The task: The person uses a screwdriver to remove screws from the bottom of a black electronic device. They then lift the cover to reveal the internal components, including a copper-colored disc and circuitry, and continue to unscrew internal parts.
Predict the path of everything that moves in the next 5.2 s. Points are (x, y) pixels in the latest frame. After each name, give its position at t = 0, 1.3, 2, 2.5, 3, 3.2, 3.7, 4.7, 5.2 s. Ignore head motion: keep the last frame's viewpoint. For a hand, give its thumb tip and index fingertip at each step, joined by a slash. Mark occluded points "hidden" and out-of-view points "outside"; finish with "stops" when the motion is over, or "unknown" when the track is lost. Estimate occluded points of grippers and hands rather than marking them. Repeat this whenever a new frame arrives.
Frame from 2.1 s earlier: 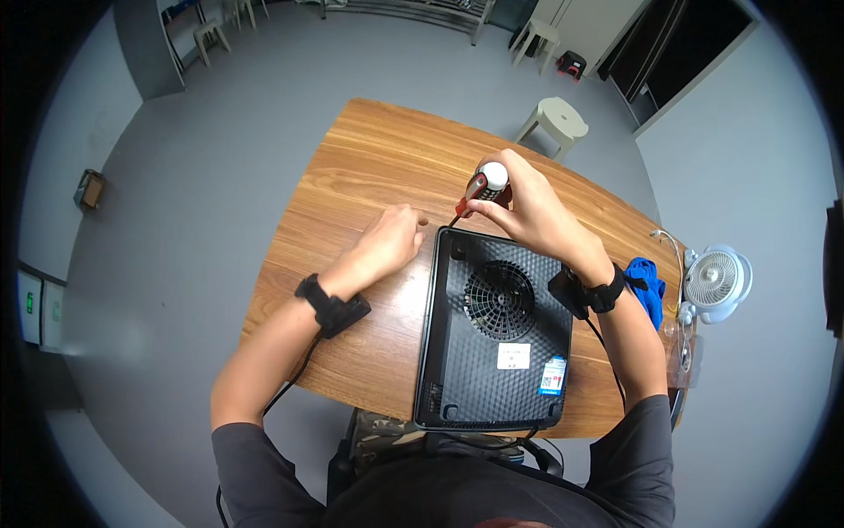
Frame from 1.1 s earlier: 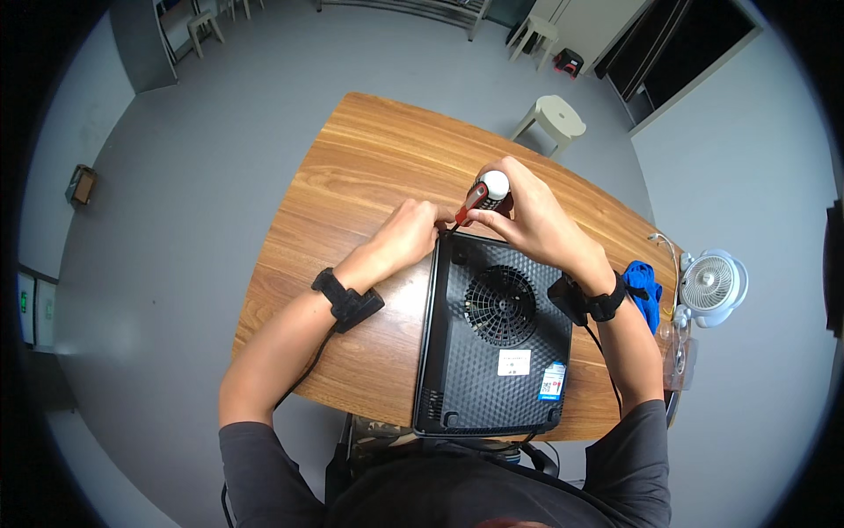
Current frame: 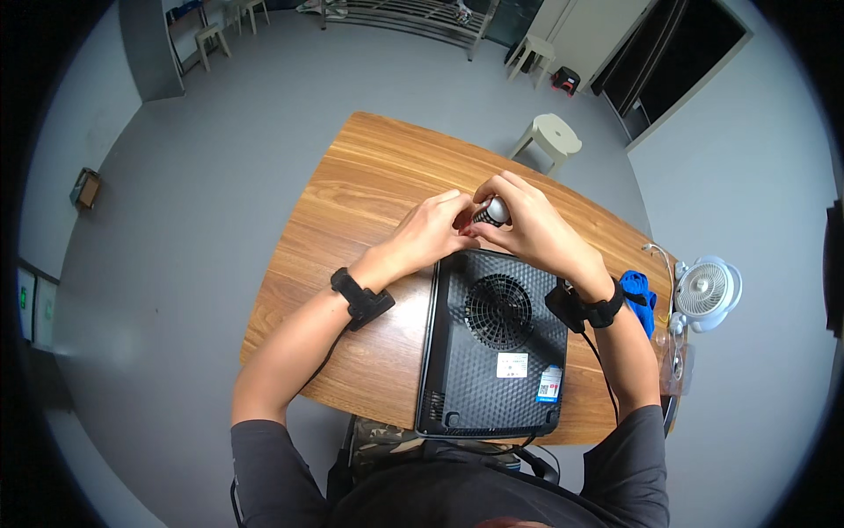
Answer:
red and white screwdriver: (487, 214) (487, 248) (485, 216) (483, 229) (486, 222) stops
left hand: (474, 238)/(472, 214) (467, 254)/(472, 236) (468, 238)/(465, 225) (467, 244)/(467, 229) (470, 247)/(461, 232) (434, 236)/(448, 236) (430, 239)/(444, 243) (449, 234)/(436, 241) (439, 236)/(442, 240)
right hand: (475, 232)/(484, 201) (491, 266)/(489, 237) (478, 231)/(490, 212) (477, 247)/(488, 209) (475, 234)/(494, 220) (474, 233)/(491, 224) (469, 234)/(486, 218) (459, 231)/(482, 217) (462, 228)/(491, 219)

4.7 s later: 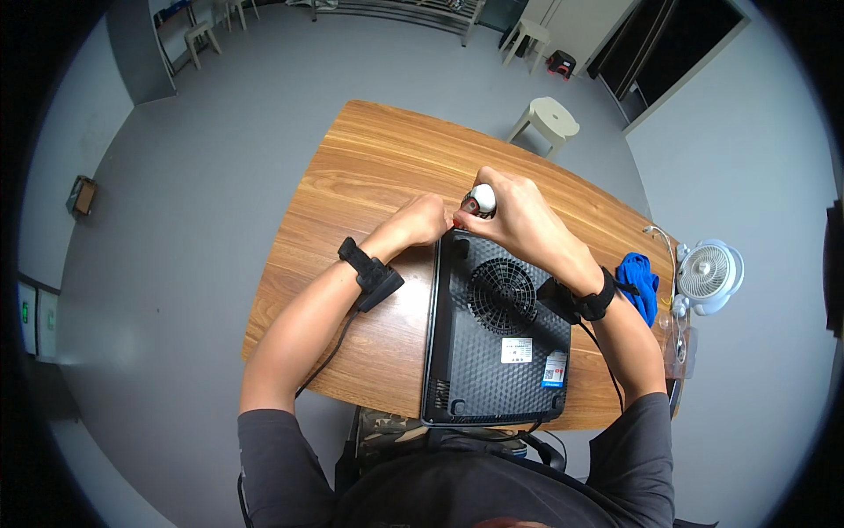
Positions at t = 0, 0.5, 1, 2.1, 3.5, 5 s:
left hand: (449, 220)/(436, 226) (439, 222)/(442, 225) (431, 220)/(444, 222) (441, 225)/(439, 229) (430, 223)/(444, 225) (451, 221)/(437, 225)

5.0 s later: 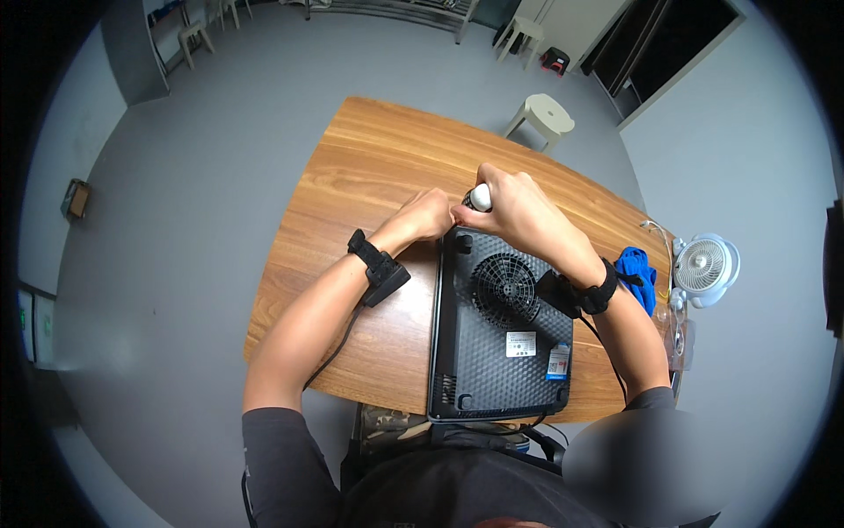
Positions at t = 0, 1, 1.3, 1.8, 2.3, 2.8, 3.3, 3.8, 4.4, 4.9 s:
red and white screwdriver: (473, 202) (481, 199) (483, 210) (486, 213) (483, 214) (480, 216) (487, 206) (510, 193) (503, 200) (556, 254)
left hand: (453, 217)/(439, 221) (434, 221)/(443, 224) (458, 219)/(470, 215) (453, 213)/(466, 209) (439, 219)/(449, 222) (436, 221)/(447, 226) (438, 216)/(444, 228) (434, 218)/(443, 220) (478, 193)/(482, 195) (554, 258)/(549, 229)
right hand: (460, 210)/(487, 197) (467, 208)/(491, 195) (474, 227)/(485, 206) (481, 219)/(501, 206) (489, 224)/(493, 202) (479, 233)/(490, 207) (484, 219)/(492, 200) (511, 199)/(521, 187) (497, 209)/(506, 191) (552, 277)/(558, 269)

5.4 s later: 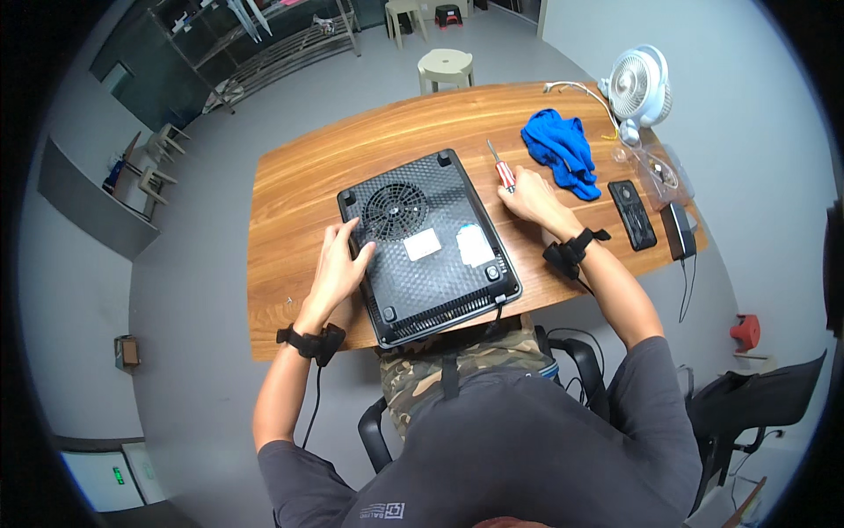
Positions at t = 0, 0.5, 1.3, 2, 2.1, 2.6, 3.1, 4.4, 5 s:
red and white screwdriver: (505, 173) (499, 181) (487, 163) stops
black laptop cooling pad: (426, 246) (426, 246) (427, 243) (424, 241) (425, 241) (425, 239) (424, 238) (409, 222) (411, 225)
left hand: (372, 247)/(354, 220) (375, 258)/(361, 233) (359, 191)/(338, 193) (356, 190)/(340, 195) (357, 190)/(340, 194) (354, 191)/(336, 187) (390, 330)/(368, 261) (395, 299)/(407, 267) (395, 299)/(408, 266)
right hand: (502, 190)/(516, 180) (497, 197)/(511, 184) (450, 180)/(476, 194) (446, 179)/(469, 185) (447, 179)/(469, 180) (449, 172)/(469, 170) (449, 165)/(472, 170) (448, 162)/(464, 170) (472, 163)/(493, 166)

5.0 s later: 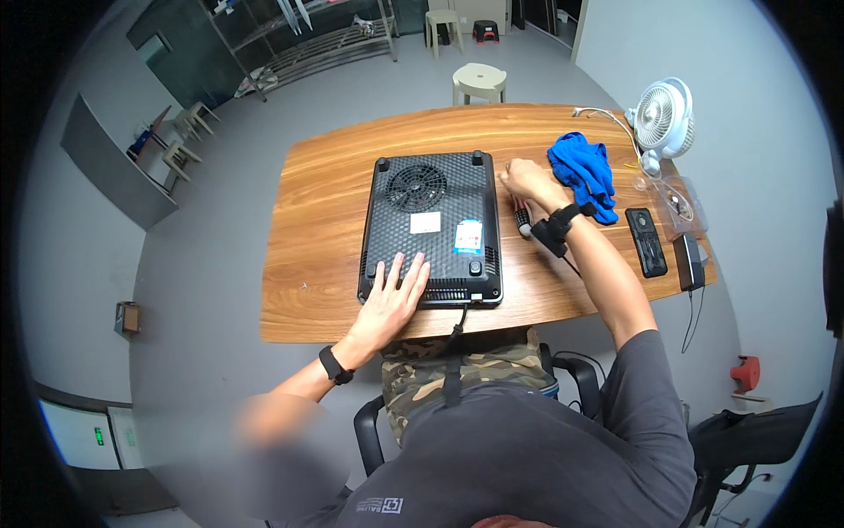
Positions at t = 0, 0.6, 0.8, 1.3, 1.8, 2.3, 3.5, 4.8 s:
red and white screwdriver: (521, 211) (508, 158) (428, 165) (338, 265) (332, 273) hidden (330, 265) (331, 250)
left hand: (406, 297)/(423, 265) (416, 297)/(430, 263) (418, 296)/(432, 263) (429, 292)/(436, 264) (431, 289)/(431, 271) (428, 298)/(426, 294) (433, 286)/(433, 274) (412, 304)/(426, 277)
right hand: (495, 176)/(515, 181) (512, 165)/(522, 155) (436, 175)/(443, 154) (350, 271)/(349, 252) (341, 279)/(346, 259) (331, 267)/(344, 263) (338, 270)/(327, 249) (338, 257)/(330, 237)

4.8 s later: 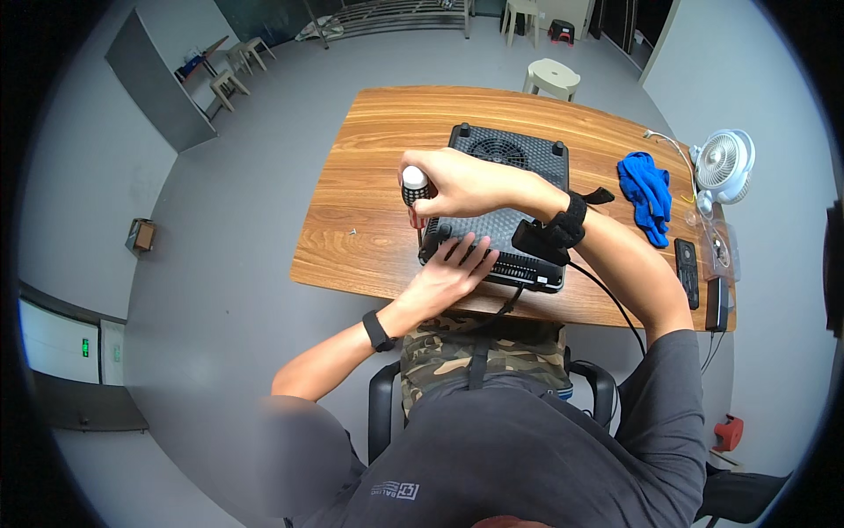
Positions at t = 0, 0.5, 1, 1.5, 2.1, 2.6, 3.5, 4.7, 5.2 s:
red and white screwdriver: (415, 197) (431, 168) (452, 181) (464, 207) (428, 205) (428, 208) stops
left hand: (467, 275)/(489, 251) (419, 262)/(415, 241) (415, 267)/(418, 259) (408, 251)/(416, 255) (407, 247)/(415, 251) (409, 250)/(412, 242) (416, 249)/(414, 245) stops
right hand: (416, 207)/(411, 184) (428, 178)/(428, 155) (465, 191)/(463, 164) (481, 224)/(483, 196) (445, 222)/(424, 197) (442, 226)/(424, 197) stops

